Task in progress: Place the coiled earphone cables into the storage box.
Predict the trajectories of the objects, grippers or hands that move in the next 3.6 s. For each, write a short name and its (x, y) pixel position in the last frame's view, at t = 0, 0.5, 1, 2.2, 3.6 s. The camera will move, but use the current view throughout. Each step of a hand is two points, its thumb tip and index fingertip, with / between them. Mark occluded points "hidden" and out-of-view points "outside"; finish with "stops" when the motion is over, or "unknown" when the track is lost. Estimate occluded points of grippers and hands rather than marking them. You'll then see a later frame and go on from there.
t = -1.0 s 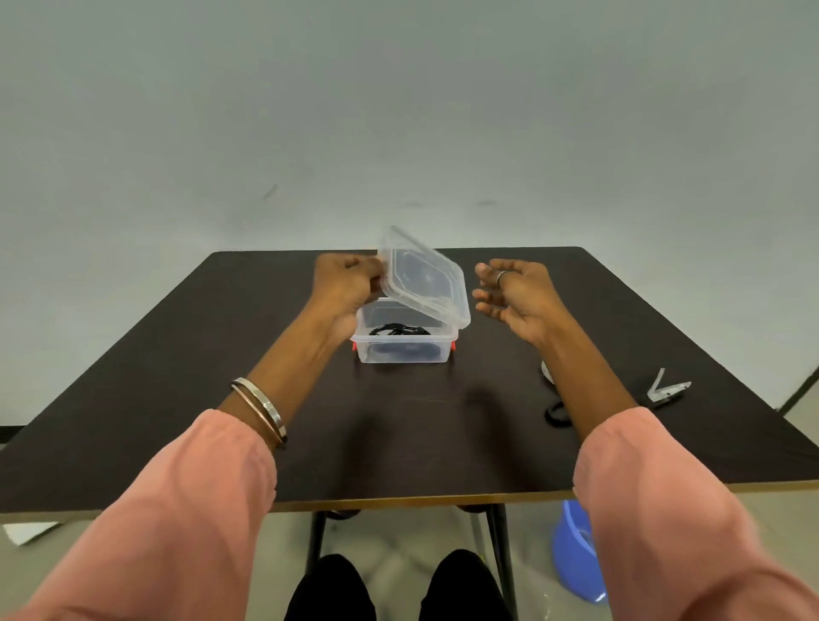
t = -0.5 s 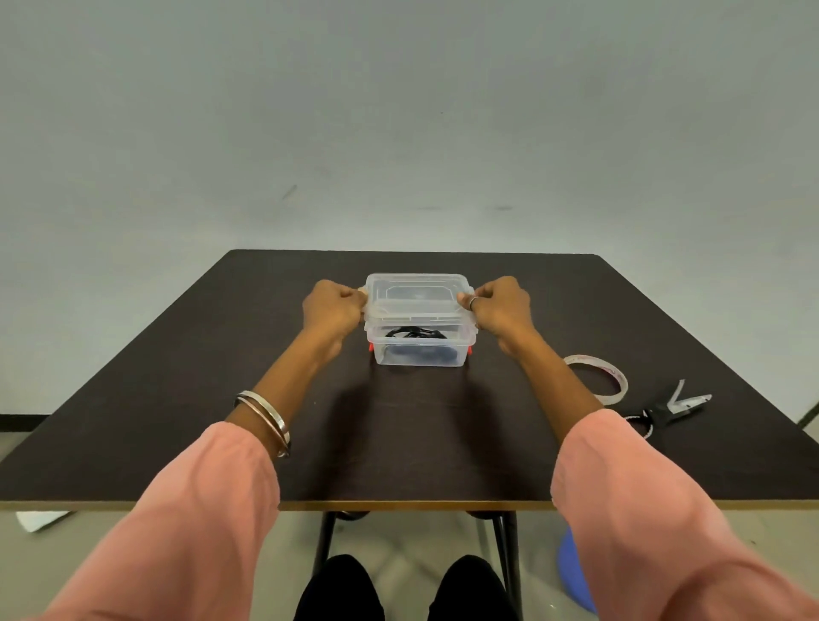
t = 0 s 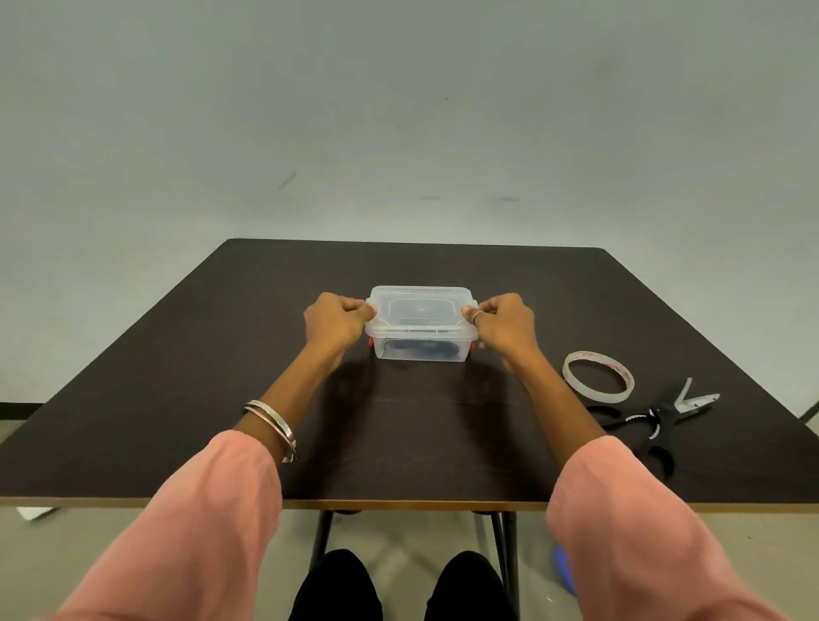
clear plastic lid: (421, 309) (422, 311) (423, 310) (632, 297) (643, 302)
clear storage box with red latches: (421, 341) (421, 342) (422, 340) (631, 322) (640, 326)
black-handled scissors: (662, 415) (662, 415) (662, 415) (662, 415) (752, 405)
roll of tape: (598, 376) (598, 376) (598, 376) (598, 376) (654, 390)
left hand: (369, 304)/(367, 305) (375, 309)/(363, 321) (369, 303)/(362, 321) (587, 278)/(598, 297) (673, 405)/(625, 350)
right hand: (469, 307)/(476, 323) (461, 313)/(475, 326) (470, 308)/(478, 320) (678, 312)/(680, 305) (716, 384)/(727, 378)

